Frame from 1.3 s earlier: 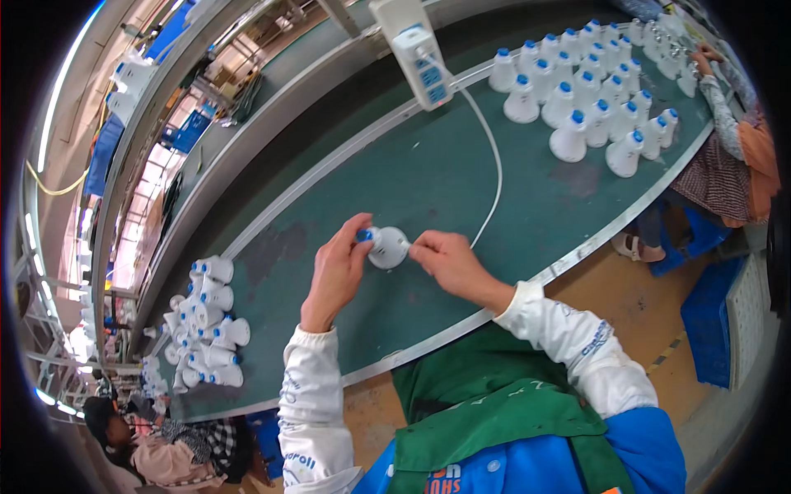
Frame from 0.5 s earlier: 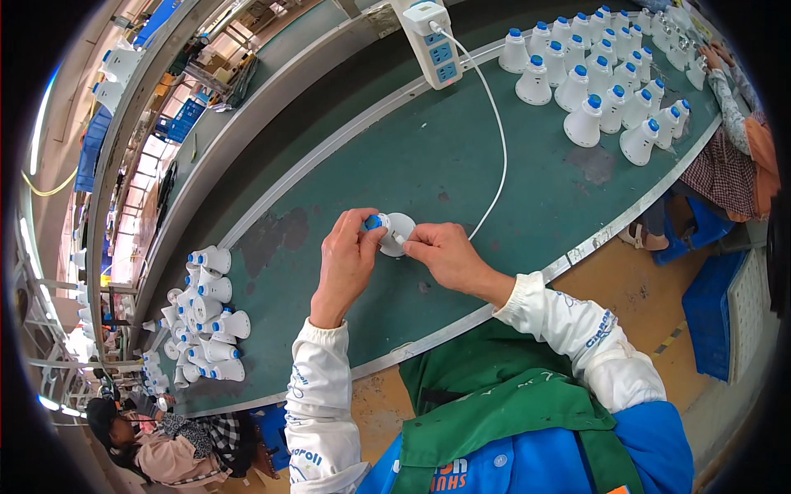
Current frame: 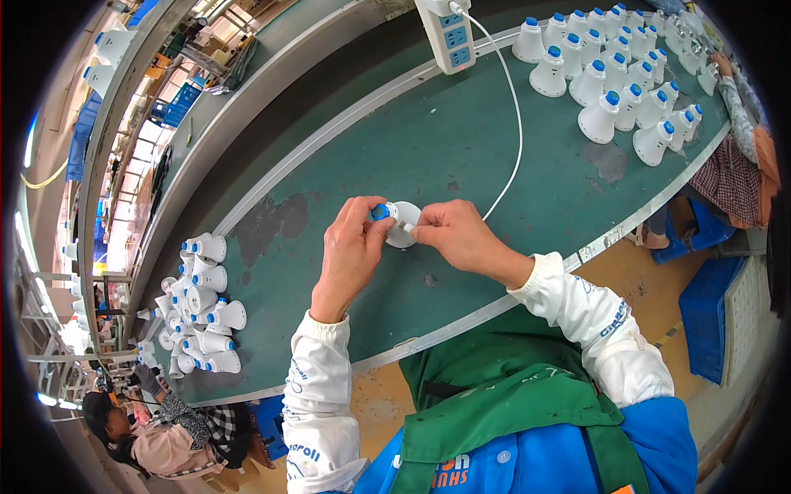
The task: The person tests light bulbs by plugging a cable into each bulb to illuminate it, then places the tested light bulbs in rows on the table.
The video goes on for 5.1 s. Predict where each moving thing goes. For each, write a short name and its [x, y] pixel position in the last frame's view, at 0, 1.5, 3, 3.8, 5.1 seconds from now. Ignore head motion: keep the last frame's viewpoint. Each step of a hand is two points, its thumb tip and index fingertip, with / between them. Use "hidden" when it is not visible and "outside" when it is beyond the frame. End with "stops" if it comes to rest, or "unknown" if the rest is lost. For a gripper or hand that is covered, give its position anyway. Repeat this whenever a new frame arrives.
white charging cable: [520, 130] [516, 129] [516, 129] [542, 145] [531, 158]
left hand: [383, 219]/[381, 205] [391, 219]/[385, 205] [392, 222]/[391, 193] [401, 229]/[385, 201] [385, 235]/[368, 210]
right hand: [414, 232]/[428, 241] [414, 229]/[417, 241] [429, 212]/[436, 218] [474, 255]/[493, 264] [482, 287]/[501, 288]

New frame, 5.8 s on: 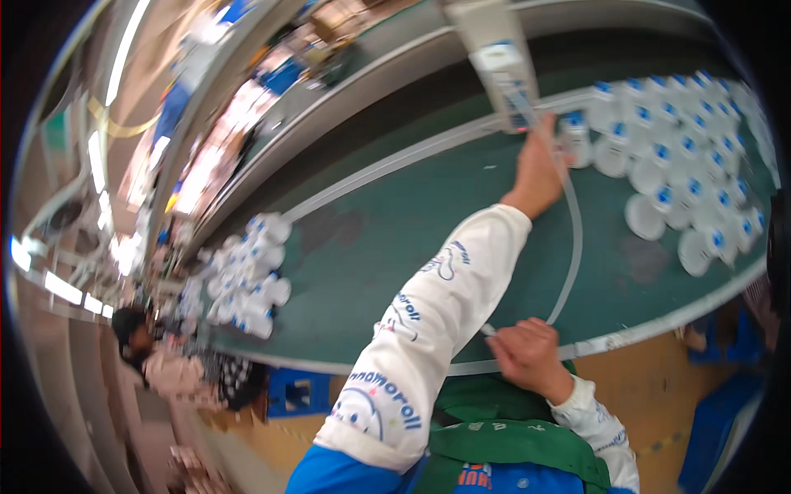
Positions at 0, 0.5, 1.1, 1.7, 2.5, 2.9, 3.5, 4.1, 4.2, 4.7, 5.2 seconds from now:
white charging cable: [577, 228] [581, 200] [504, 227] [512, 220] [509, 218] [517, 205] [563, 241] [575, 241] [576, 240] [570, 235] [558, 220]
white bulb with blue cap: [277, 291] [281, 290] [376, 281] [381, 292] [382, 292] [379, 291] [385, 290] [384, 291] [384, 291] [382, 291] [486, 218]
left hand: [569, 153]/[550, 114] [268, 276]/[254, 269] [382, 253]/[358, 255] [366, 269]/[382, 272] [366, 270]/[382, 272] [368, 286]/[358, 260] [386, 290]/[380, 276] [378, 292]/[375, 279] [377, 292]/[374, 279] [375, 295]/[370, 279] [476, 222]/[473, 197]
right hand: [491, 341]/[503, 346] [510, 330]/[518, 336] [402, 307]/[412, 307] [394, 287]/[405, 295] [389, 289]/[396, 293] [393, 290]/[408, 294] [482, 334]/[492, 343] [497, 340]/[506, 345] [496, 341]/[506, 345] [492, 346]/[502, 352] [495, 350]/[501, 359]

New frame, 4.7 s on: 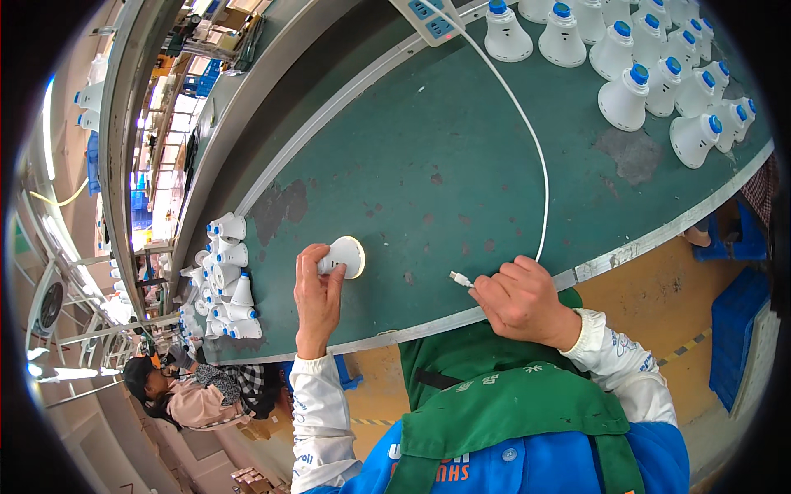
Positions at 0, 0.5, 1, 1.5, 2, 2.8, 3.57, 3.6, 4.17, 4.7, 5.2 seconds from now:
white charging cable: [535, 142] [517, 127] [548, 149] [544, 143] [513, 157] [449, 139] [456, 137] [455, 138] [449, 141] [444, 143] [453, 132]
white bulb with blue cap: [342, 258] [428, 145] [539, 71] stops
white bulb with blue cap: [241, 290] [241, 290] [241, 290] [242, 293] [246, 280] [355, 268] [346, 264] stops
left hand: [337, 264]/[327, 249] [419, 153]/[408, 126] [528, 89]/[507, 40] [244, 298]/[224, 299] [260, 277]/[244, 271] [358, 276]/[337, 251] [337, 267]/[330, 246] stops
right hand: [476, 289]/[490, 294] [481, 293]/[491, 302] [480, 287]/[492, 292] [496, 270]/[500, 269] [485, 274]/[486, 271] [353, 251]/[370, 254] [362, 262]/[377, 266] [362, 263]/[377, 267] [363, 266]/[375, 272] [361, 267]/[372, 274] [361, 264]/[379, 271]

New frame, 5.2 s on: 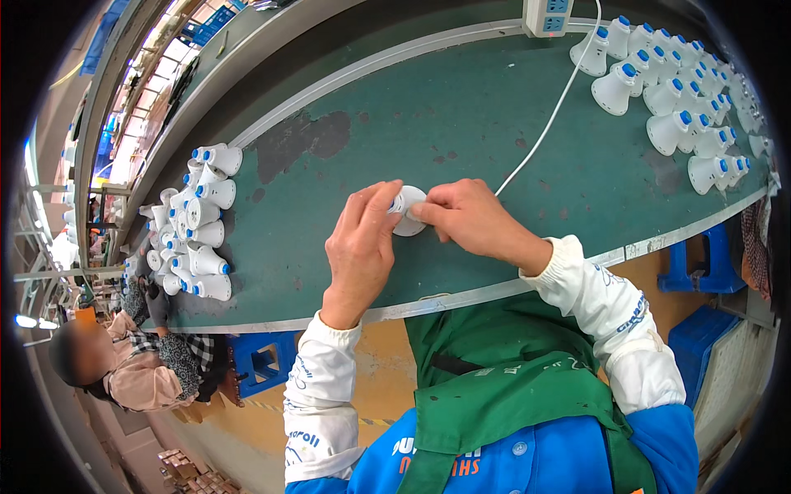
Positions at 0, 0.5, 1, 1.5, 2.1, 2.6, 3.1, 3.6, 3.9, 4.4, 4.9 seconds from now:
white charging cable: [557, 107] [575, 106] [609, 139] [601, 135] [585, 129] [598, 147] [606, 132] [549, 137] [543, 114] [540, 109] [538, 108]
white bulb with blue cap: [405, 209] [407, 209] [405, 209] [399, 211] [547, 103] [575, 75] stops
white bulb with blue cap: [213, 288] [213, 288] [213, 288] [213, 288] [213, 288] [213, 288] [219, 285] [319, 220] [364, 213] stops
left hand: [390, 212]/[392, 185] [405, 221]/[391, 182] [398, 215]/[384, 189] [390, 220]/[372, 195] [536, 110]/[525, 72] [507, 106]/[492, 58] [208, 278]/[183, 295] [306, 228]/[296, 203] [358, 222]/[352, 189] [357, 225]/[353, 190] [349, 221]/[347, 194]
right hand: [418, 212]/[430, 226] [445, 229]/[454, 236] [544, 247]/[551, 250] [537, 255]/[549, 257] [533, 268]/[547, 275] [537, 265]/[549, 266] [551, 244]/[552, 241] [446, 247]/[453, 249] [394, 219]/[405, 227] [388, 211]/[400, 219] [386, 212]/[395, 220]

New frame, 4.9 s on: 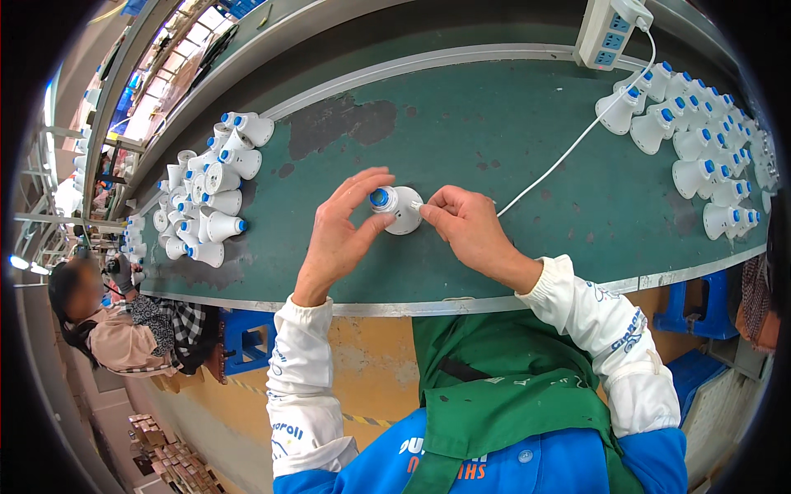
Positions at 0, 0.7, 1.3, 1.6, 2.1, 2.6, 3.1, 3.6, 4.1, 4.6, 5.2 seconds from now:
white charging cable: [583, 135] [576, 130] [582, 127] [584, 126] [595, 137] [631, 153] [621, 174] [647, 175] [646, 164] [661, 99] [664, 52]
white bulb with blue cap: [397, 207] [396, 209] [395, 212] [397, 214] [402, 212] [409, 208] [596, 147] [696, 174] [686, 170] hidden hidden
left hand: [385, 211]/[388, 184] [391, 210]/[391, 186] [387, 205]/[390, 180] [395, 218]/[394, 181] [399, 213]/[389, 184] [389, 211]/[381, 183] [534, 155]/[533, 119] [665, 170]/[668, 140] [560, 195]/[560, 189] [693, 383]/[708, 345] [665, 404]/[668, 384]
right hand: [423, 209]/[429, 218] [411, 218]/[417, 228] [406, 201]/[417, 213] [418, 204]/[421, 209] [436, 231]/[449, 242] [553, 268]/[563, 276] [557, 308]/[573, 311] [555, 349]/[573, 343] [601, 279]/[611, 284] [521, 86]/[534, 97] [546, 33]/[556, 46]

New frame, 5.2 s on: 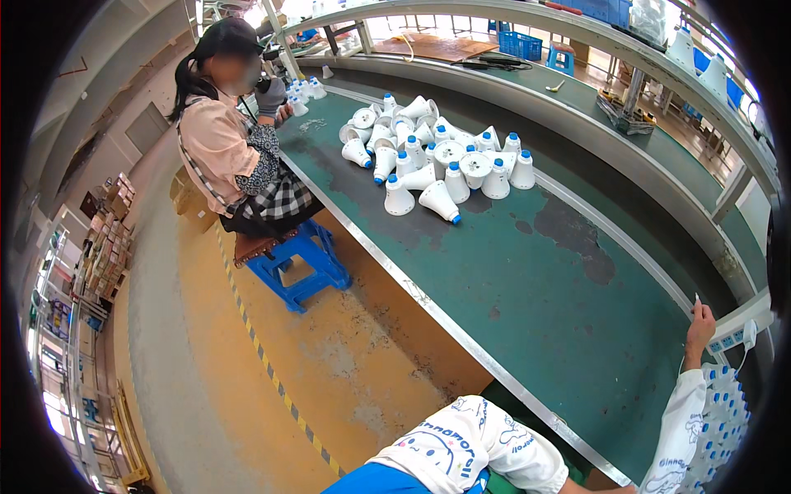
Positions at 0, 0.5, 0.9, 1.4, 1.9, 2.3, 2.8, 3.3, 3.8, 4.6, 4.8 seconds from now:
white charging cable: [742, 361] [700, 363] [652, 361] [656, 325] stops
bunch of white bulbs: [447, 161] [447, 161] [447, 161] [447, 161] [449, 170] [440, 179] [480, 211] [570, 253] [597, 272] [593, 290] [593, 292]
white bulb with blue cap: hidden hidden hidden hidden hidden hidden hidden [526, 199] [533, 212] [521, 221] [521, 221]
left hand: outside [498, 192]/[486, 170] [345, 154]/[348, 159] [356, 153]/[365, 157] [370, 141]/[371, 139] [385, 154]/[386, 148] [422, 179]/[423, 171] [519, 221]/[517, 211] [539, 239]/[531, 217] [516, 237]/[518, 211] [507, 228]/[513, 206]
right hand: [700, 301]/[696, 312] [679, 325]/[675, 337] [649, 296]/[647, 307] [588, 197]/[594, 201] [491, 112]/[480, 128] [450, 141]/[444, 126] [494, 177]/[483, 169] [590, 218]/[578, 214] [617, 243]/[614, 227] [611, 233]/[607, 235] [610, 234]/[608, 236]

